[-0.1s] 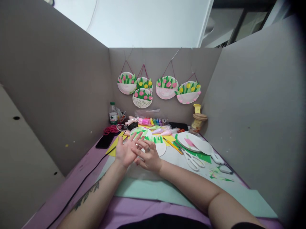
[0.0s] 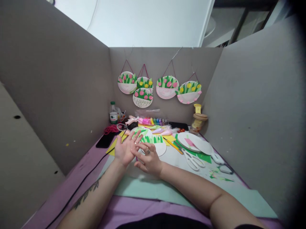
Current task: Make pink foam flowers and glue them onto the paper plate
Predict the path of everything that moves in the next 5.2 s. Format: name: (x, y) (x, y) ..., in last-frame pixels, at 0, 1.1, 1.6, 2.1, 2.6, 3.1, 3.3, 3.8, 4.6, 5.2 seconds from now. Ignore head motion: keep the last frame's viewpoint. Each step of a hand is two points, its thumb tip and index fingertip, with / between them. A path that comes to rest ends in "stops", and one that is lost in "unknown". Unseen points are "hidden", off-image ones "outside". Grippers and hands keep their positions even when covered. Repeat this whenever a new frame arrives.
right hand: (132, 165)/(130, 152) (129, 172)/(129, 152) (132, 167)/(132, 152) (131, 169)/(129, 154) (133, 165)/(131, 151) (131, 168)/(129, 153) (132, 164)/(130, 151) (129, 170)/(128, 152) (131, 166)/(130, 150) (131, 165)/(129, 152)

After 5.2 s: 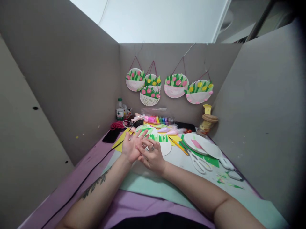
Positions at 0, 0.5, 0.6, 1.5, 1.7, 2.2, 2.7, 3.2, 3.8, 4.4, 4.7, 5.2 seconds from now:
left hand: (128, 130)/(141, 128) (129, 131)/(142, 130) (131, 131)/(143, 131) (142, 149)/(143, 150) (142, 150)/(144, 151) (140, 151)/(141, 151) (140, 151)/(141, 152) (141, 151)/(141, 152) (142, 151)/(141, 152) (140, 150)/(140, 150) (138, 148)/(139, 149) (132, 146)/(132, 143)
right hand: (136, 161)/(135, 147) (141, 151)/(138, 148) (141, 151)/(138, 149) (145, 153)/(144, 152) (144, 153)/(143, 152) (143, 153)/(142, 151) (143, 152)/(142, 151) (148, 150)/(145, 151) (147, 152)/(145, 154) (147, 151)/(145, 153) (144, 151)/(144, 152) (143, 152)/(142, 152)

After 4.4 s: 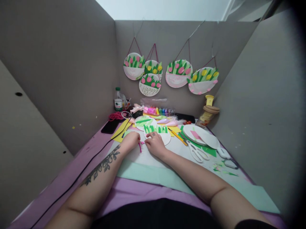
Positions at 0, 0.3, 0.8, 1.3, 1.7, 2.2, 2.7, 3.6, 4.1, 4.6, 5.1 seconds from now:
small pink foam clay piece: (143, 142) hidden hidden hidden (148, 130) stops
left hand: (139, 140)/(139, 141) (138, 139)/(139, 140) (131, 137)/(131, 134) (131, 133)/(132, 132) (150, 131)/(147, 131) stops
right hand: (146, 142)/(144, 143) (143, 142)/(143, 142) (142, 142)/(141, 143) (152, 134)/(147, 132) (149, 132)/(146, 129) (150, 130)/(148, 132) stops

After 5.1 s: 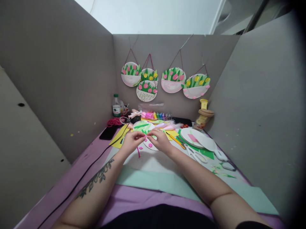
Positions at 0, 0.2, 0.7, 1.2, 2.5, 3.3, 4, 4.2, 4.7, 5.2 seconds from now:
small pink foam clay piece: (146, 137) (146, 137) (144, 141) (141, 145) hidden hidden hidden hidden hidden hidden
left hand: (147, 138)/(145, 137) (146, 138)/(145, 137) (132, 135)/(132, 135) (133, 129)/(146, 130) (125, 127)/(142, 126) (124, 127)/(141, 124) (123, 127)/(141, 124) (123, 128)/(139, 124) stops
right hand: (148, 136)/(147, 138) (148, 137)/(148, 139) (154, 132)/(154, 134) (142, 145)/(139, 145) (137, 152)/(133, 142) (137, 149)/(133, 141) (137, 148)/(134, 140) (136, 153)/(132, 144) (136, 149)/(133, 141) (138, 152)/(134, 145)

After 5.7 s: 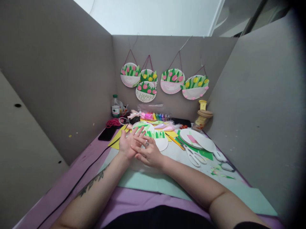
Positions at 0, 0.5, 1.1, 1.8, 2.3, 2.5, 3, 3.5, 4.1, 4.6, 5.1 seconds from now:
right hand: (136, 154)/(132, 147) (137, 152)/(134, 145) (136, 156)/(133, 147) (139, 144)/(135, 145) (135, 155)/(132, 147) (136, 153)/(133, 145) (136, 153)/(133, 146) (136, 151)/(133, 145) (139, 144)/(136, 144) (137, 152)/(132, 146) (138, 150)/(134, 144)

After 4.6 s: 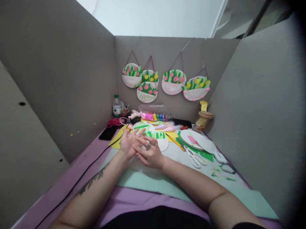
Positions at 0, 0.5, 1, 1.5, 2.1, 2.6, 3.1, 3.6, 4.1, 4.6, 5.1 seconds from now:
left hand: (126, 129)/(140, 127) (126, 129)/(141, 128) (127, 129)/(140, 128) (127, 129)/(141, 129) (129, 130)/(142, 130) (127, 129)/(140, 128) (129, 129)/(142, 131) (130, 131)/(143, 131) (128, 126)/(136, 128) (141, 149)/(140, 148) (142, 150)/(140, 150)
right hand: (137, 152)/(133, 146) (138, 150)/(135, 144) (138, 152)/(133, 147) (139, 150)/(134, 145) (139, 151)/(134, 147) (138, 153)/(133, 147) (137, 152)/(133, 146) (137, 146)/(134, 145) (143, 141)/(142, 142) (144, 147)/(143, 147) (144, 147)/(143, 148)

